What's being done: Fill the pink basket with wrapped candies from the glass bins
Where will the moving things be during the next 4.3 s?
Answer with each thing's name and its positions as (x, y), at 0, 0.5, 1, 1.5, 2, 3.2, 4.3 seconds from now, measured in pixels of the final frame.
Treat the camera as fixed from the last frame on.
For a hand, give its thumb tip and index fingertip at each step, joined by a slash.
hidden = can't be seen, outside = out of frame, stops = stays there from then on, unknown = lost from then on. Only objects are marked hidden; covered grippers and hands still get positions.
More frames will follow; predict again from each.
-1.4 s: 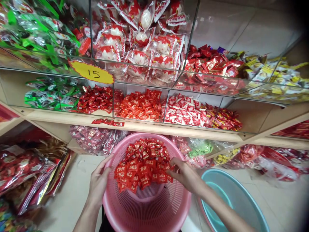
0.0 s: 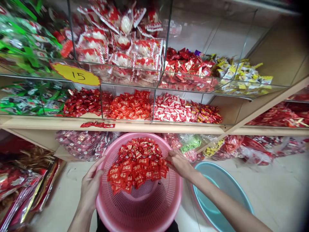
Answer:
red wrapped candy: hidden hidden hidden hidden (162, 165) (157, 169) hidden
right hand: (168, 163)/(168, 162) (145, 126)/(144, 127) (138, 114)/(138, 112) (141, 116)/(140, 113) (161, 174)/(162, 170) (160, 173)/(158, 173) (129, 116)/(132, 112)

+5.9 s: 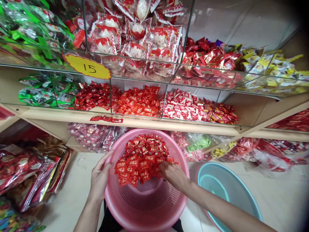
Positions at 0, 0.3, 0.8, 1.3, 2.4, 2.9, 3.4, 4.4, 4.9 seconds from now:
right hand: (162, 170)/(162, 171) (161, 169)/(162, 170) (155, 133)/(158, 134) (146, 109)/(144, 108) unknown

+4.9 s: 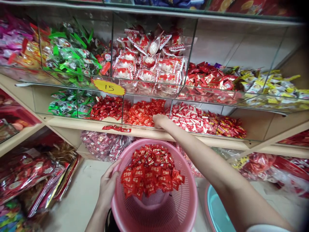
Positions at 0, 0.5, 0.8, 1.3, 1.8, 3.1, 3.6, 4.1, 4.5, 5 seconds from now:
red wrapped candy: hidden hidden (171, 164) (174, 177) (173, 178) hidden hidden hidden hidden hidden
red wrapped candy: hidden hidden hidden hidden hidden hidden hidden (161, 152) (160, 163) (130, 164)
right hand: (155, 126)/(153, 121) (157, 124)/(156, 121) (174, 166)/(174, 167) (172, 178)/(169, 173) (173, 178)/(171, 174) (153, 123)/(148, 122) (153, 127)/(149, 125) (163, 154)/(161, 152) (161, 168)/(160, 165) (132, 167)/(133, 164)

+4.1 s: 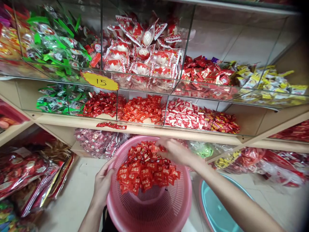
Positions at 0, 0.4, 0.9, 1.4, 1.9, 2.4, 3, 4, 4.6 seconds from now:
pink plastic basket: (150, 189) (150, 190) (149, 188) (149, 187) (149, 184) (149, 181) (150, 180) (149, 186) (148, 187)
red wrapped candy: (156, 149) (155, 159) (126, 161) (127, 160) hidden hidden hidden hidden hidden
right hand: (158, 150)/(157, 148) (157, 164)/(155, 161) (128, 164)/(129, 161) (126, 162)/(128, 159) (144, 117)/(140, 116) (145, 121)/(144, 116) (144, 118)/(146, 117) unknown

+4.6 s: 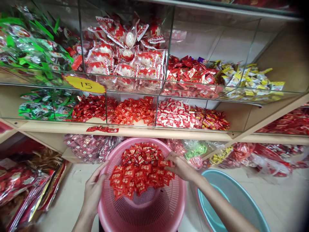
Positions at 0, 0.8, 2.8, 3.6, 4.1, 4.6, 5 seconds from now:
red wrapped candy: hidden hidden hidden (138, 128) (157, 169) (163, 175) (166, 174)
right hand: (165, 167)/(163, 162) (161, 172)/(160, 170) (128, 125)/(131, 120) (144, 134)/(139, 125) (159, 172)/(156, 165) (164, 176)/(163, 170) (168, 170)/(166, 165)

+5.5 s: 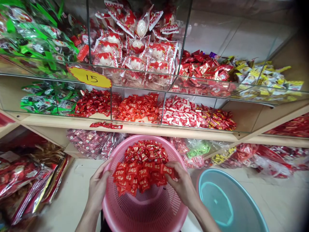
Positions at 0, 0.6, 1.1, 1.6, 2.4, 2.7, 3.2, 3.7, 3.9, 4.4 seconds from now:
red wrapped candy: (168, 171) (158, 177) hidden hidden hidden hidden hidden hidden hidden hidden
red wrapped candy: hidden hidden hidden hidden hidden hidden hidden hidden (140, 118) (165, 150)
right hand: (167, 173)/(165, 166) (159, 180)/(155, 176) (155, 178)/(153, 177) (153, 177)/(152, 175) (153, 179)/(150, 169) (150, 173)/(149, 159) (132, 118)/(137, 116) (132, 120)/(137, 118) (139, 116)/(142, 115) (165, 150)/(166, 150)

